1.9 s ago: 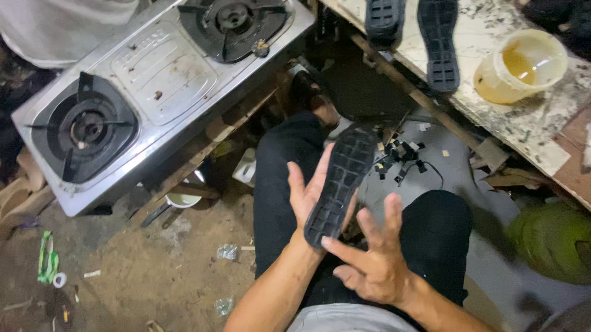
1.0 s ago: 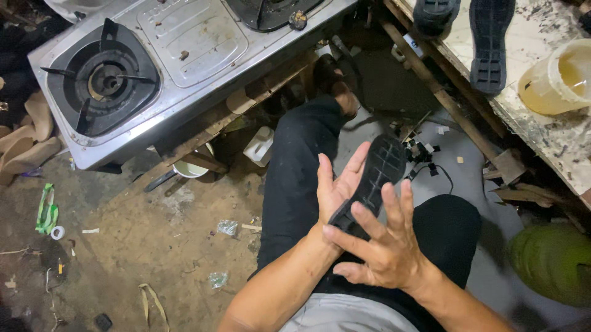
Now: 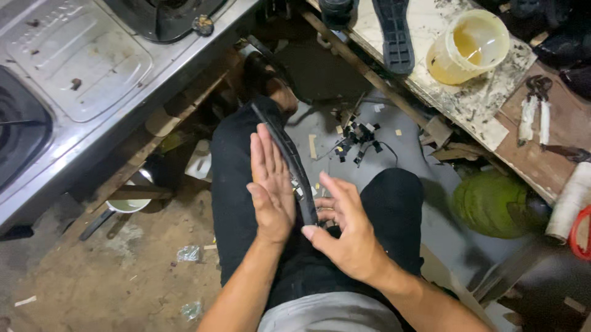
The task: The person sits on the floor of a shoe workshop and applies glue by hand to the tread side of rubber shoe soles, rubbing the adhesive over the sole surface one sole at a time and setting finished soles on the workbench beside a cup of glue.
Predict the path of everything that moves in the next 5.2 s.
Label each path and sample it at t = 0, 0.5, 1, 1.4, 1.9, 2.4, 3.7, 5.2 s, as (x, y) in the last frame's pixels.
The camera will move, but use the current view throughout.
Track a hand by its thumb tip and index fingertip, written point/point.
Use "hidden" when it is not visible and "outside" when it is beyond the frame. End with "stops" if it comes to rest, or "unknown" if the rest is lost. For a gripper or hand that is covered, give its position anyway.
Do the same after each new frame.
black rubber shoe sole: (291, 159) (389, 117) hidden hidden hidden hidden hidden hidden
black rubber shoe sole: (393, 20) (393, 20) (393, 20) (393, 20) (393, 20) (393, 20) (342, 196) (272, 215)
left hand: (250, 185)/(255, 131) (235, 156)/(248, 134) (253, 148)/(268, 136) (251, 149)/(267, 138) (269, 146)/(280, 134) (275, 144)/(281, 129) (330, 150)/(337, 136) (240, 175)/(273, 151)
right hand: (309, 233)/(323, 180) (387, 146)/(400, 131) (403, 63)/(422, 48) (397, 78)/(414, 66) (349, 175)/(336, 155) (381, 86)/(377, 43) (328, 232)/(319, 198) (442, 59)/(460, 35)

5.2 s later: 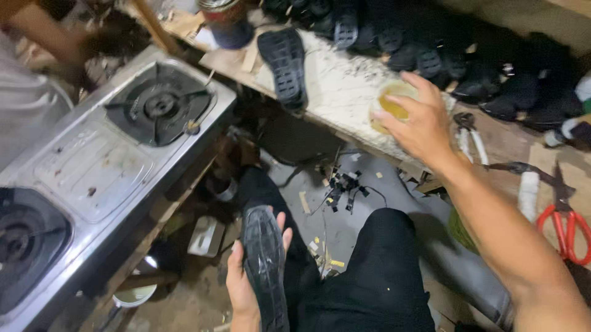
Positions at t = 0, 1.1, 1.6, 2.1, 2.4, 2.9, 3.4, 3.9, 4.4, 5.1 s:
black rubber shoe sole: (267, 272) (322, 280) (319, 278) (286, 262) (277, 255) (284, 275) (287, 274) (317, 261) (311, 258) (290, 262)
left hand: (235, 241)/(261, 214) (303, 246)/(318, 218) (289, 238)/(312, 216) (249, 223)/(272, 203) (236, 218)/(259, 194) (236, 253)/(272, 224) (235, 257)/(277, 225) (266, 239)/(317, 214) (263, 233)/(316, 216) (249, 234)/(291, 214)
right hand: (378, 117)/(386, 98) (332, 254)/(311, 218) (348, 248)/(333, 223) (325, 292)/(315, 263) (296, 306)/(306, 239) (370, 158)/(377, 133) (388, 127)/(405, 112) (349, 230)/(327, 208) (310, 298)/(297, 271) (321, 251)/(318, 230)

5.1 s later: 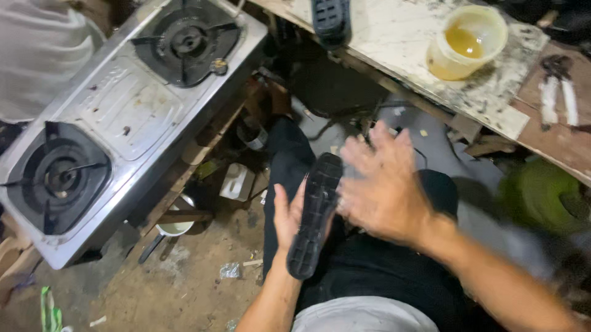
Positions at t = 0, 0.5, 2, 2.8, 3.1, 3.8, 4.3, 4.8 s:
black rubber shoe sole: (315, 216) (313, 217) (331, 196) (308, 190) (308, 195) (333, 183) (325, 184) (301, 185)
left hand: (275, 184)/(321, 167) (256, 197)/(309, 173) (275, 182)/(331, 159) (250, 185)/(301, 154) (247, 191)/(301, 157) (273, 173)/(331, 142) (265, 178)/(317, 146) (257, 214)/(281, 157)
right hand: (349, 208)/(348, 186) (457, 54)/(464, 58) (332, 254)/(316, 223) (351, 243)/(343, 218) (454, 74)/(478, 49) (329, 252)/(316, 216) (339, 259)/(329, 222) (323, 261)/(320, 217)

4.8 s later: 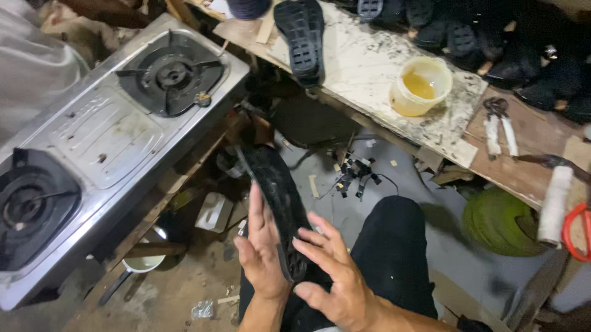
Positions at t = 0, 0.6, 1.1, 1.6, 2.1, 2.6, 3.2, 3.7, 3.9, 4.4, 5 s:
black rubber shoe sole: (280, 210) (331, 202) (363, 160) hidden hidden hidden hidden hidden hidden hidden hidden
left hand: (235, 239)/(260, 184) (298, 217)/(291, 192) (295, 215)/(280, 199) (295, 211)/(278, 195) (299, 207)/(283, 196) (297, 206)/(281, 189) (293, 215)/(280, 198) (285, 220)/(279, 207) (291, 221)/(285, 206) (318, 116)/(292, 75) (318, 64)/(306, 42)
right hand: (301, 288)/(298, 243) (357, 244)/(359, 217) (375, 180)/(384, 163) (377, 93)/(391, 80) (373, 100)/(385, 87) (336, 202)/(339, 182) (333, 230)/(333, 206) (338, 229)/(340, 207) (343, 226)/(345, 205) (346, 222)/(349, 203) (341, 221)/(346, 201)

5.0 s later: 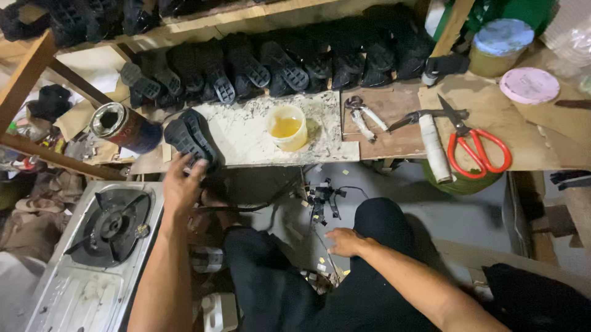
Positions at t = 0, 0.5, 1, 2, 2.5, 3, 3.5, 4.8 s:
black rubber shoe sole: (187, 140) (187, 140) (180, 140) (264, 294) (261, 302) (275, 284) (284, 290) (254, 309)
left hand: (206, 157)/(192, 146) (200, 179)/(189, 166) (181, 155)/(180, 149) (247, 285)/(248, 270) (262, 299)/(263, 289) (264, 281)/(272, 261) (275, 284)/(281, 263) (199, 309)/(222, 262)
right hand: (320, 253)/(316, 233) (315, 248)/(311, 227) (324, 255)/(319, 237) (290, 280)/(275, 256) (288, 154)/(293, 130) (299, 250)/(280, 236) (306, 267)/(282, 270) outside/(252, 299)

